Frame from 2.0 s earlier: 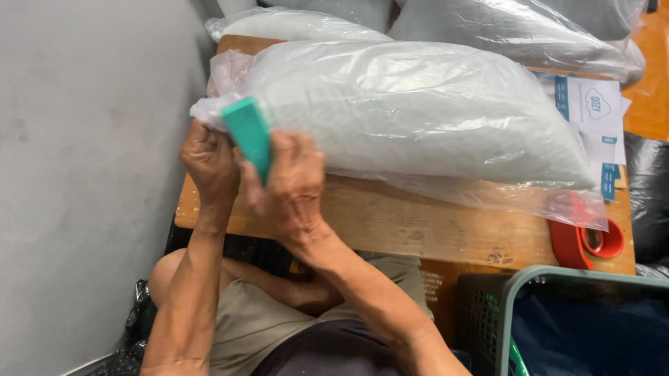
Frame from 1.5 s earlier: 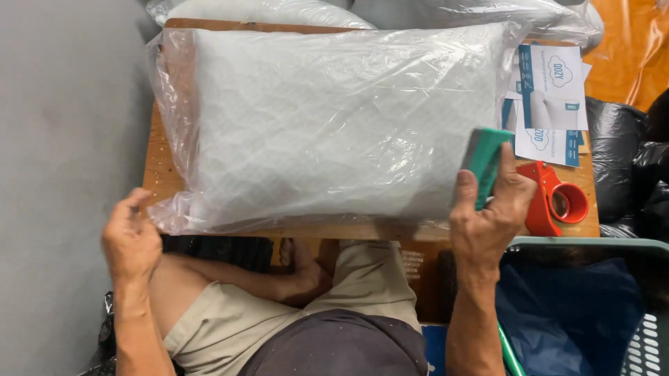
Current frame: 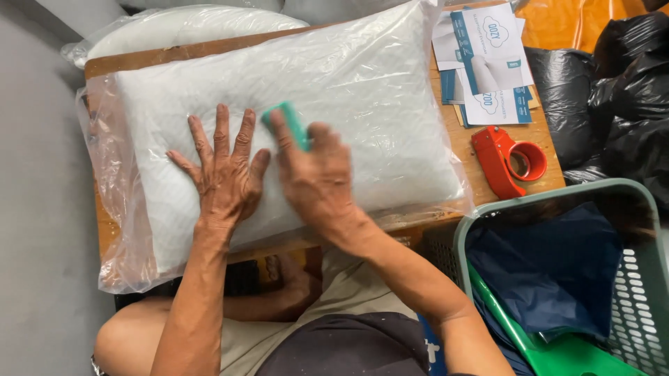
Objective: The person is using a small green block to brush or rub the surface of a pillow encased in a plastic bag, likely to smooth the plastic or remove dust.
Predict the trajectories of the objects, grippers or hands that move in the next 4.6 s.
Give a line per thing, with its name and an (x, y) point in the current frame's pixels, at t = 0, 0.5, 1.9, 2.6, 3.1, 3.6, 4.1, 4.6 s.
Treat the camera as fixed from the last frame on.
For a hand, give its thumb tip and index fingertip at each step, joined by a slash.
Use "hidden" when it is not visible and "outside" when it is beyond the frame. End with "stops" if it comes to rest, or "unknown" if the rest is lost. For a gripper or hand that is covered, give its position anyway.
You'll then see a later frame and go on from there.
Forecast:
small green brush block: (287, 126) (424, 93) (461, 122) (441, 137) (274, 206) (443, 149) (282, 213) (474, 177)
right hand: (293, 145)/(285, 108) (419, 105)/(435, 77) (445, 131)/(466, 104) (438, 146)/(448, 124) (283, 221)/(274, 200) (441, 158)/(457, 136) (299, 222)/(287, 206) (446, 184)/(486, 169)

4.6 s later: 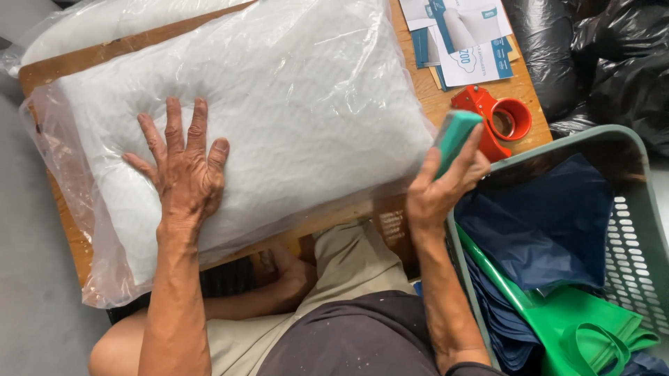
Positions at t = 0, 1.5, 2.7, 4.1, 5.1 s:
small green brush block: (455, 141) (318, 201) (379, 31) (384, 15) outside
left hand: (223, 139)/(200, 98) (229, 143)/(195, 98) (245, 142)/(160, 63) (248, 147)/(161, 67) (251, 147)/(178, 71)
right hand: (426, 153)/(466, 131) (329, 209)/(326, 199) (371, 35)/(376, 21) (380, 13)/(395, 8) outside

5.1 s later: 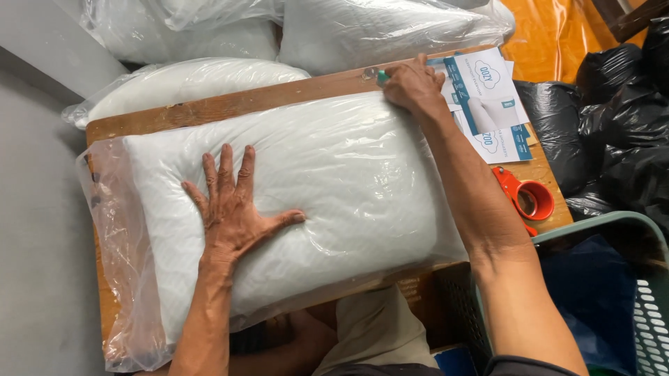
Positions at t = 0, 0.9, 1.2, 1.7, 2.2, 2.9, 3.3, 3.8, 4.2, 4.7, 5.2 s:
small green brush block: (382, 77) (343, 207) (303, 196) (154, 194) (145, 223) (102, 263) (337, 221) (150, 254) (360, 241) (147, 263) (345, 257)
left hand: (302, 217)/(247, 147) (304, 243)/(256, 163) (311, 216)/(294, 177) (174, 204)/(127, 196) (169, 233)/(119, 218) (123, 265)/(96, 258) (345, 234)/(326, 212) (151, 265)/(136, 254) (365, 254)/(349, 231) (160, 268)/(132, 259) (352, 272)/(336, 253)
right hand: (390, 79)/(384, 70) (349, 226)/(349, 165) (329, 179)/(313, 141) (324, 166)/(325, 130) (342, 150)/(331, 127) stops

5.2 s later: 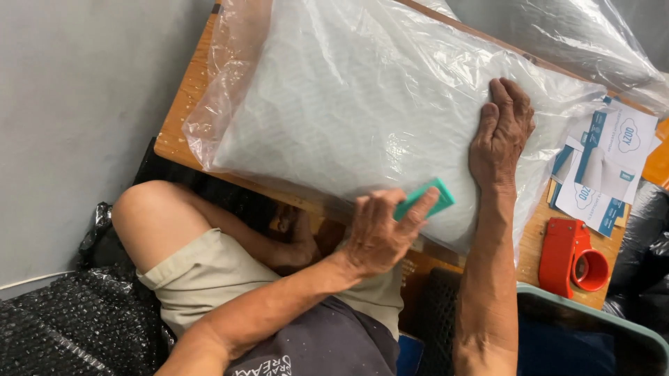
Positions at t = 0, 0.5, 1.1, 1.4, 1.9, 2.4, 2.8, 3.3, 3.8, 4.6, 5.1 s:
small green brush block: (425, 201) (239, 116) (421, 224) (291, 167) (333, 62) (381, 19) outside (449, 38) outside outside (506, 6)
left hand: (419, 218)/(424, 191) (252, 128)/(225, 104) (417, 238)/(406, 210) (301, 178)/(270, 155) (341, 90)/(313, 44) (382, 44)/(373, 6) (281, 4)/outside (429, 61)/(441, 22) (270, 1)/outside outside (489, 19)/(486, 3)
right hand: (491, 107)/(492, 83) (491, 109)/(492, 83) (493, 107)/(493, 85) (489, 106)/(491, 83) (495, 111)/(500, 86) (512, 113)/(517, 89) (504, 116)/(508, 94) (506, 118)/(513, 101) stops

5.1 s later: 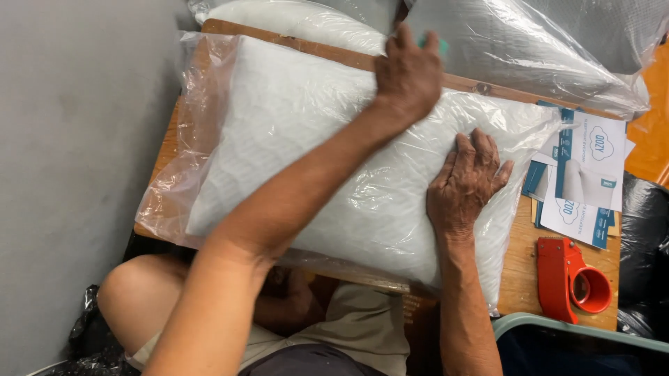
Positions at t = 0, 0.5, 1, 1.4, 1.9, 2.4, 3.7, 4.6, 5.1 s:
small green brush block: (436, 46) (336, 47) (246, 48) (193, 26) (197, 22) (201, 19) (204, 55) (150, 331) (222, 316)
left hand: (422, 60)/(418, 45) (284, 61)/(282, 50) (241, 57)/(231, 47) (210, 38)/(207, 28) (458, 71)/(450, 74) (206, 33)/(195, 25) (268, 207)/(211, 172) (270, 115)/(273, 87) (299, 139)/(287, 77)
right hand: (457, 151)/(455, 136) (454, 149)/(452, 137) (453, 149)/(451, 137) (446, 152)/(443, 138) (442, 152)/(443, 136) (451, 147)/(449, 135) (230, 56)/(239, 50) (195, 315)/(186, 308) (252, 332)/(232, 295)

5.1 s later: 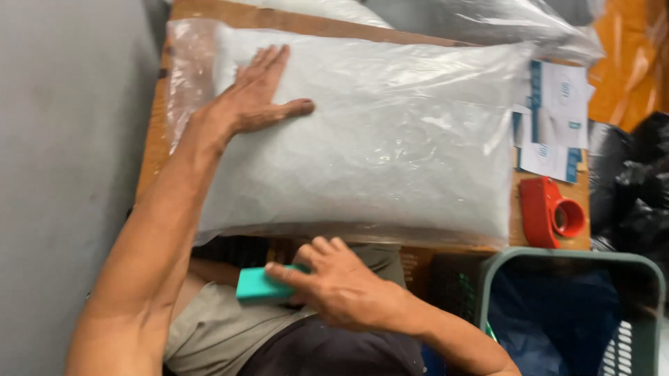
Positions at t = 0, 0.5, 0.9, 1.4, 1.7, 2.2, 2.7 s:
small green brush block: (268, 283) (526, 35) (527, 188) (583, 110) (551, 109) (554, 119) (554, 119)
left hand: (315, 106)/(291, 47) (352, 118)/(340, 61) (364, 117)/(341, 63) (351, 123)/(337, 62) (302, 76)/(256, 44) (240, 63)/(224, 60) (326, 75)/(295, 37)
right hand: (293, 297)/(269, 265) (511, 44)/(521, 28) (528, 201)/(520, 205) (576, 129)/(586, 117) (535, 117)/(540, 108) (503, 116)/(487, 115) (449, 100)/(473, 69)

